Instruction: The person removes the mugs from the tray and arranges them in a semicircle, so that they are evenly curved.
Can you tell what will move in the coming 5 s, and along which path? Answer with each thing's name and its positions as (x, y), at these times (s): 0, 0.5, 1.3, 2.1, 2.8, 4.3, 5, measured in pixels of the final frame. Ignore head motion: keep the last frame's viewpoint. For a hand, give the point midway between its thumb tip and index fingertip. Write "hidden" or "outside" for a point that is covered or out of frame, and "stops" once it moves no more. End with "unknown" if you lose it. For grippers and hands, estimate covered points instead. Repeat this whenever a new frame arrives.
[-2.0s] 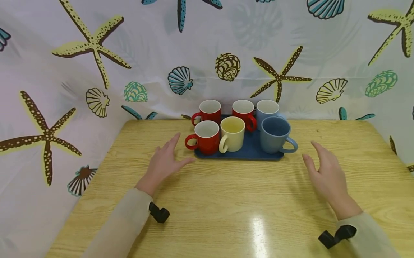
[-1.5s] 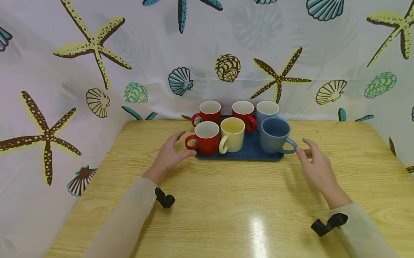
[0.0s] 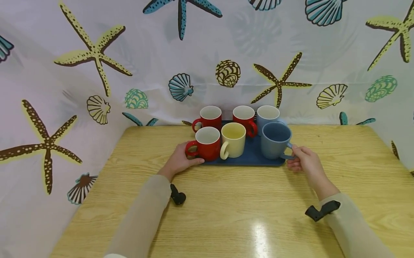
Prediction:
large gray-blue mug: (276, 140) (279, 143) (287, 155) (296, 176) (299, 202) (301, 217) (301, 217)
right hand: (273, 148) (274, 152) (285, 166) (297, 188) (304, 211) (308, 218) (307, 203)

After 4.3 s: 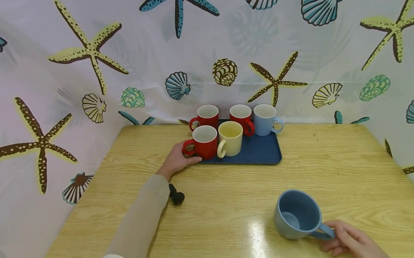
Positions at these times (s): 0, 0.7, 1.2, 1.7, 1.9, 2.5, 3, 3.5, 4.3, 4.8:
right hand: (304, 215) (303, 200) (299, 192) (294, 184) (291, 179) (283, 168) (278, 161) (278, 154) (275, 141) (273, 134)

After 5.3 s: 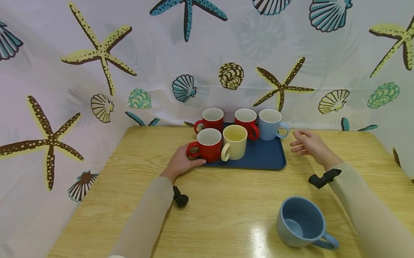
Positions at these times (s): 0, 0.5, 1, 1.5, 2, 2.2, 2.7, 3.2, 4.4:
light blue mug with white interior: (270, 125) (270, 125) (270, 125) (269, 125) (268, 126) (269, 127) (274, 131) (274, 137) (272, 155)
right hand: (275, 131) (270, 128) (264, 127) (263, 128) (263, 130) (264, 131) (270, 135) (271, 140) (274, 156)

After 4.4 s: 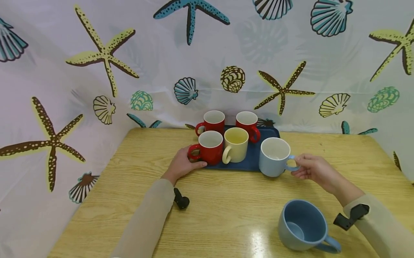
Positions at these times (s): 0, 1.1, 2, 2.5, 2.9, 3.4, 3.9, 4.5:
light blue mug with white interior: (274, 157) (276, 184) (276, 193) stops
right hand: (275, 159) (280, 185) (281, 193) (280, 195) (280, 196) (282, 194) (283, 195) (283, 187)

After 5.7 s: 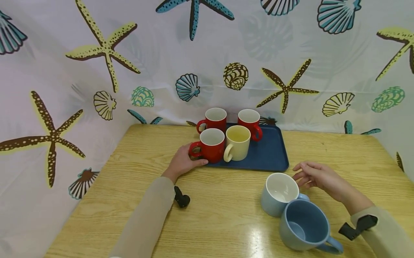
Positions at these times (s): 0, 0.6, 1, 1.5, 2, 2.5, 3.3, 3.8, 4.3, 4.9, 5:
red mug with white interior: (249, 123) (249, 123) (249, 123) (249, 123) (249, 123) (249, 123) (249, 124) (253, 127) (259, 130) (265, 134) (266, 136)
right hand: (276, 165) (270, 152) (263, 146) (256, 139) (253, 133) (248, 130) (242, 130) (246, 132) (253, 133) (259, 137) (261, 138)

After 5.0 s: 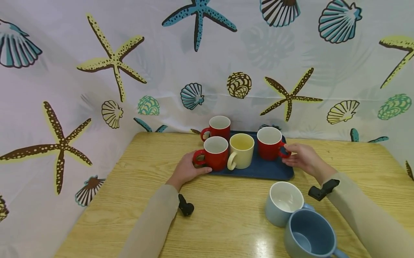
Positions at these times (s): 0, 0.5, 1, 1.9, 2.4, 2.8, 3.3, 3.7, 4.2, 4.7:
red mug with white interior: (270, 143) (273, 150) (273, 158) (265, 168) (260, 176) (256, 184) stops
right hand: (265, 145) (272, 151) (274, 158) (269, 165) (265, 167) (261, 171) (260, 172) (260, 171) (266, 168) (273, 159)

